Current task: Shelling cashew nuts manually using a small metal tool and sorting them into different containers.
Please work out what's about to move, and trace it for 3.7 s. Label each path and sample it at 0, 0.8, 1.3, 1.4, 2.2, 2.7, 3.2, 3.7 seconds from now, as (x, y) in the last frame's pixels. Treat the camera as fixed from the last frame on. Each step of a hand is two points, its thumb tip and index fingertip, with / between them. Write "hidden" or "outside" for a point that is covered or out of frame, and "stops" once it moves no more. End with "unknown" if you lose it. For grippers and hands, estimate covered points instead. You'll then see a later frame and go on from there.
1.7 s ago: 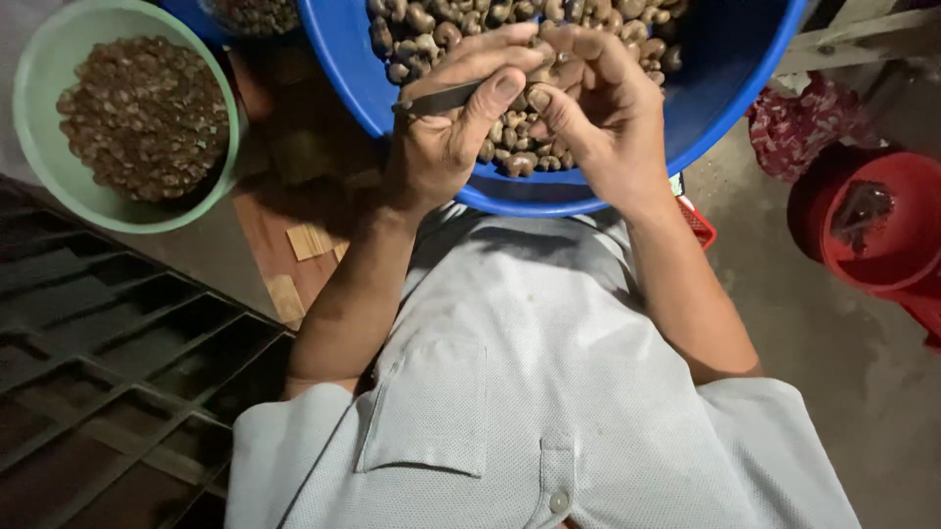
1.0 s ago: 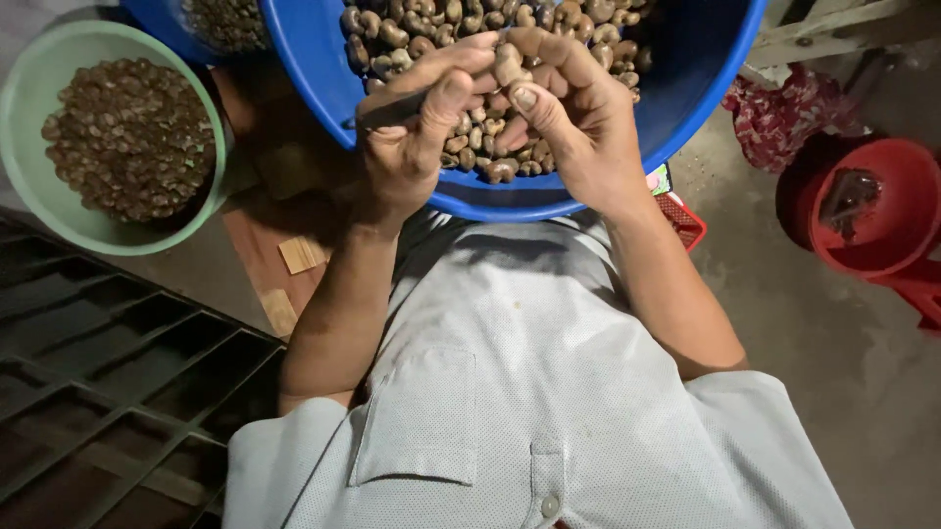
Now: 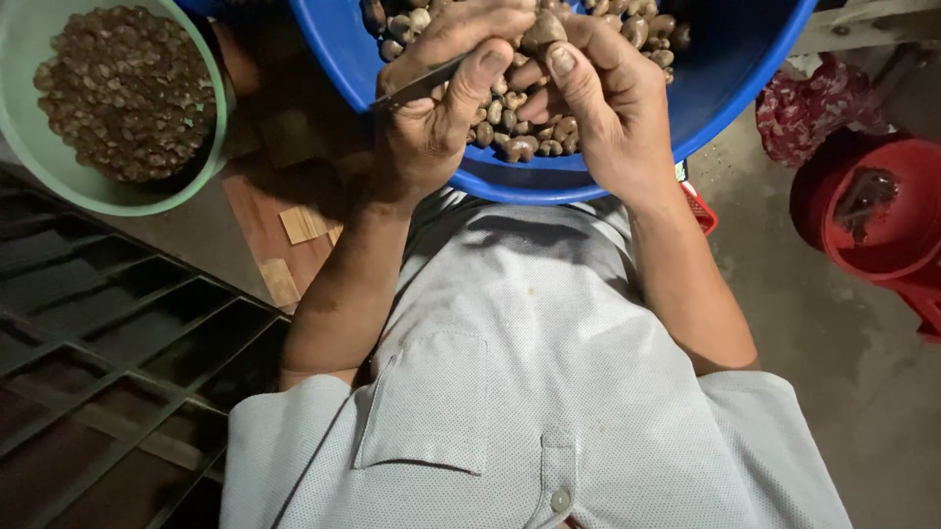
small flat metal knife: (429, 81) (447, 92) (487, 71) (493, 69) (473, 53) stops
left hand: (497, 50)/(522, 20) (509, 77)/(539, 44) (520, 60)/(529, 34) (528, 62)/(530, 35) (516, 32)/(507, 20) (510, 31)/(502, 15) stops
right hand: (558, 53)/(535, 25) (540, 68)/(560, 34) (776, 130)/(779, 143) (743, 162)/(747, 174) (655, 179)/(694, 176) (672, 171)/(698, 166) (680, 174)/(688, 169) (685, 177)/(693, 167)

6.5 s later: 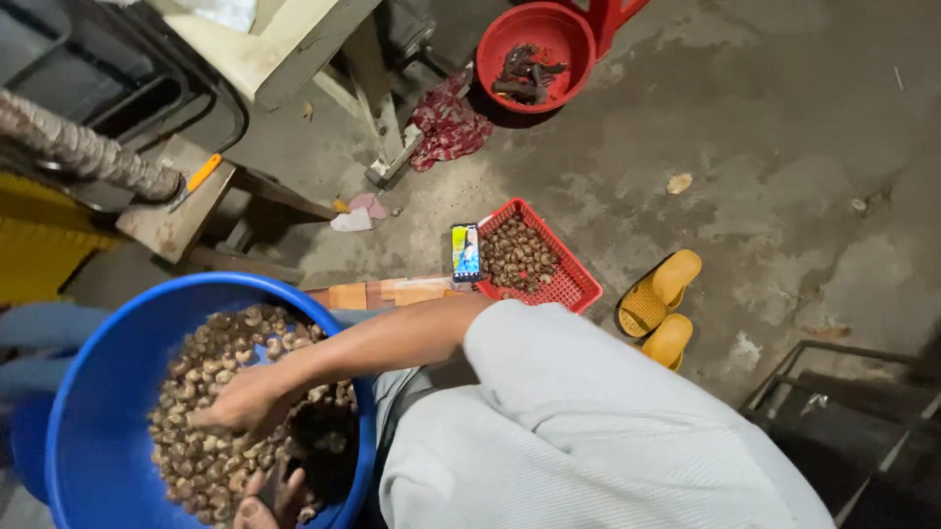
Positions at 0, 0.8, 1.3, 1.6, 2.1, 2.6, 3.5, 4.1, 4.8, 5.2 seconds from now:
small flat metal knife: (271, 485) (216, 519) outside outside outside outside outside outside outside outside
cashew nut: hidden (233, 455) (225, 468) (231, 480) (236, 461) (243, 464) (237, 481) (246, 476) (241, 447) (243, 453)
left hand: (267, 467)/(234, 469) (203, 516)/(212, 487) (204, 528)/(209, 496) outside/(213, 503) outside/(202, 511) (215, 527)/(206, 509) outside/(212, 511) outside/(219, 503) (233, 505)/(218, 484) (232, 506)/(219, 484)
right hand: (234, 439)/(224, 428) (237, 462)/(217, 441) (227, 468)/(211, 456) (234, 487)/(219, 482) (251, 468)/(225, 456) (257, 471)/(230, 458) (248, 496)/(232, 470) (244, 479)/(264, 459) (241, 447)/(244, 451) (247, 458)/(227, 450)

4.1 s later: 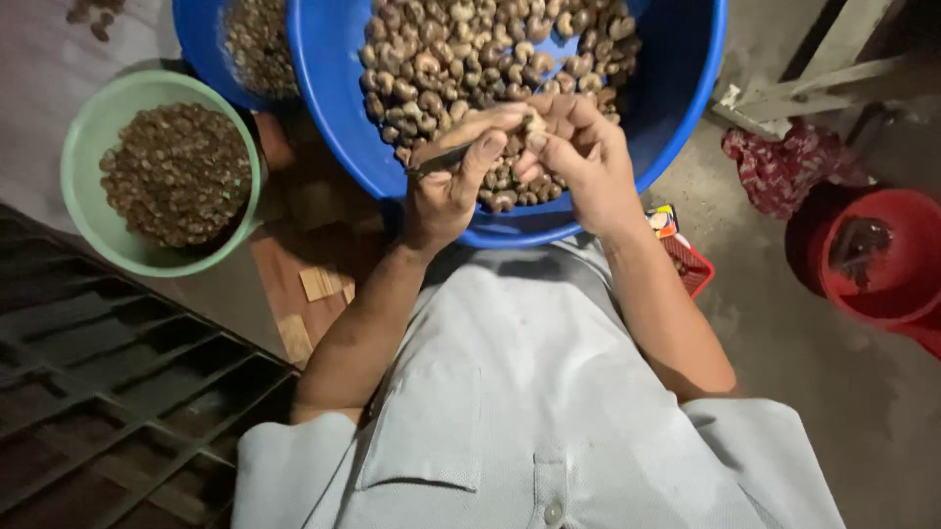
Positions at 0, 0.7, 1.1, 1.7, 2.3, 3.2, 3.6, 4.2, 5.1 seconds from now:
small flat metal knife: (448, 157) (485, 158) (479, 153) (464, 151) (465, 146) (470, 150) (460, 147) (459, 143) (464, 131)
cashew nut: (534, 126) (552, 101) (545, 106) (544, 105) (545, 103) (539, 98) (539, 106) (576, 96) hidden
left hand: (497, 130)/(519, 114) (528, 136)/(542, 103) (528, 135)/(543, 106) (511, 126)/(532, 102) (516, 124)/(530, 100) (516, 124)/(531, 101) (504, 121)/(519, 100) (509, 115)/(525, 96) (501, 109)/(516, 89)
right hand: (533, 126)/(556, 143) (561, 105)/(538, 101) (549, 118)/(537, 80) (553, 119)/(535, 80) (555, 113)/(535, 80) (549, 113)/(535, 79) (550, 114)/(532, 85) (576, 109)/(580, 78) (662, 259)/(670, 260)

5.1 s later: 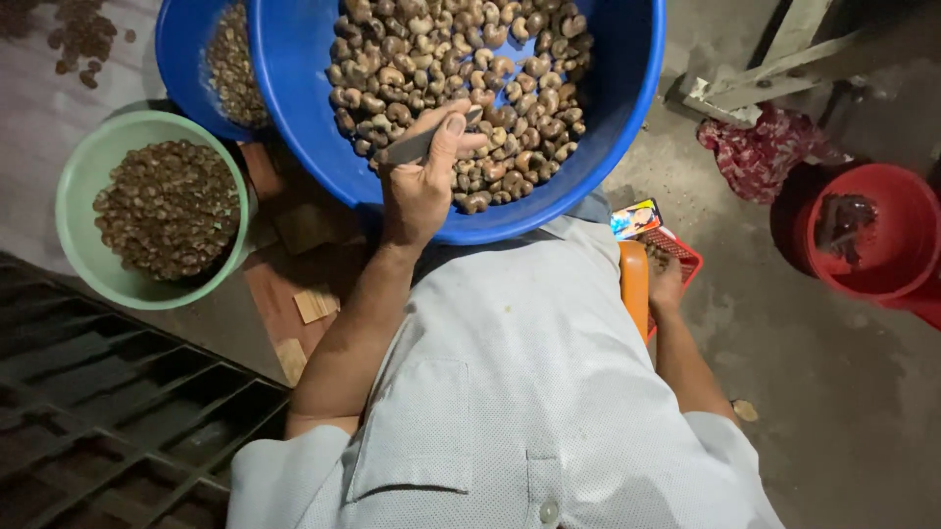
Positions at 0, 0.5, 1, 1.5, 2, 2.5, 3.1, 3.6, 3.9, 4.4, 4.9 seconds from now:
small flat metal knife: (423, 143) (421, 145) (399, 126) (389, 133) (412, 149) (415, 151) (410, 153) (422, 161) (421, 158) stops
cashew nut: hidden hidden hidden (474, 99) (489, 117) stops
left hand: (454, 120)/(468, 101) (451, 123)/(475, 112) (425, 107)/(446, 97) (423, 104)/(441, 86) (458, 128)/(469, 106) (458, 130)/(469, 109) (457, 138)/(470, 114) (467, 141)/(481, 125) (470, 142)/(482, 123) (463, 141)/(472, 127) (465, 140)/(472, 125)
right hand: (647, 256)/(655, 257) (622, 50)/(618, 28) (491, 105)/(480, 92) (477, 118)/(481, 96) (487, 140)/(494, 110) (485, 142)/(491, 118) (483, 133)/(491, 127) (478, 140)/(482, 115) (479, 140)/(485, 99) (486, 140)/(487, 99) (489, 139)/(484, 93)

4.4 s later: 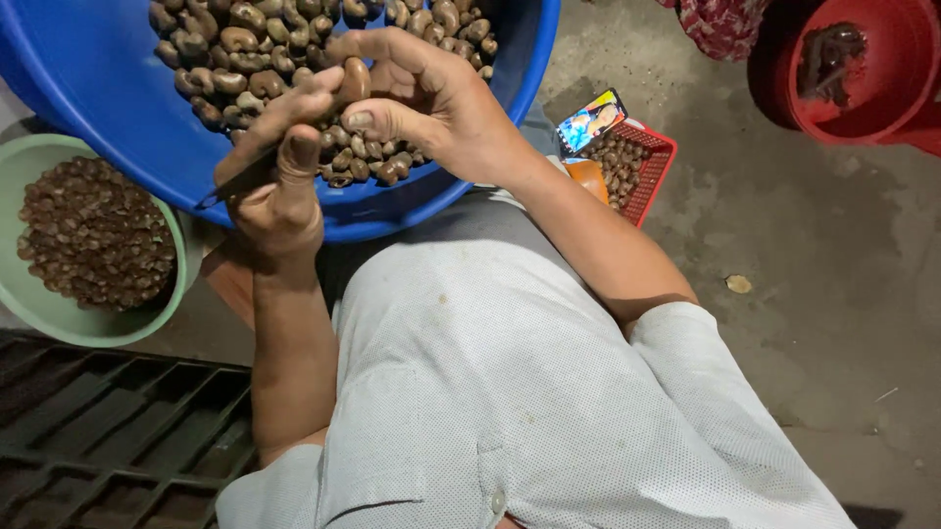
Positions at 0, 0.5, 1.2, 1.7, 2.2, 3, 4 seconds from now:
small flat metal knife: (259, 169) (257, 169) (265, 169) (266, 170) (272, 170) (259, 159) (277, 145)
left hand: (312, 131)/(326, 101) (314, 129)/(324, 99) (311, 127)/(323, 95) (316, 130)/(330, 95) (323, 131)/(329, 95) (296, 115)/(299, 87) (305, 106)/(330, 81)
right hand: (351, 114)/(333, 55) (353, 112)/(327, 47) (352, 113)/(322, 47) (355, 110)/(330, 50) (352, 105)/(323, 50) (530, 54)/outside outside

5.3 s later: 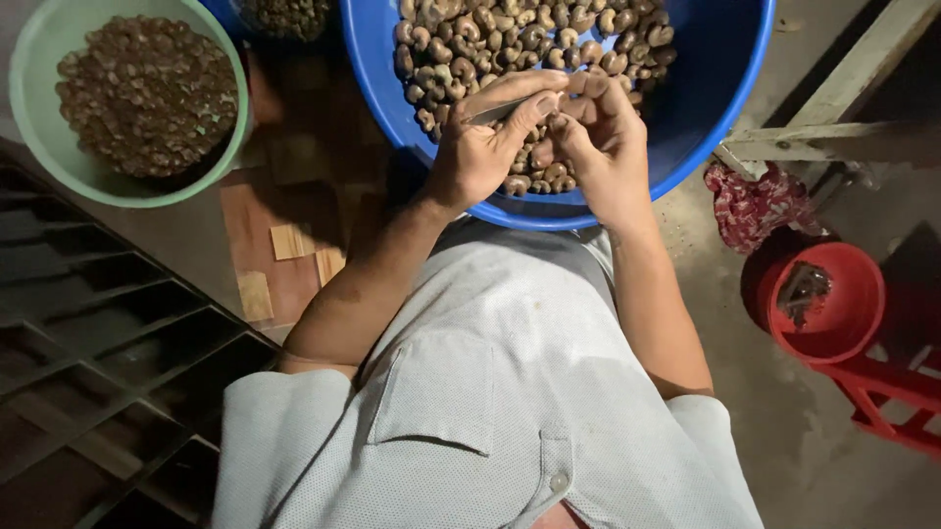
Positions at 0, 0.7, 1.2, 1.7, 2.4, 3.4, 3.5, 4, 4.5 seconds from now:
cashew nut: (566, 100) (586, 89) (591, 97) (588, 94) (578, 96) stops
left hand: (546, 98)/(562, 79) (558, 112)/(574, 93) (559, 114)/(579, 93) (562, 116)/(583, 98) (555, 109)/(575, 91) stops
right hand: (556, 112)/(561, 91) (563, 118)/(584, 68) (573, 114)/(590, 60) (567, 117)/(588, 59) (573, 120)/(580, 63) (563, 115)/(568, 86) (560, 115)/(567, 90) (572, 107)/(573, 68) (574, 110)/(575, 71)

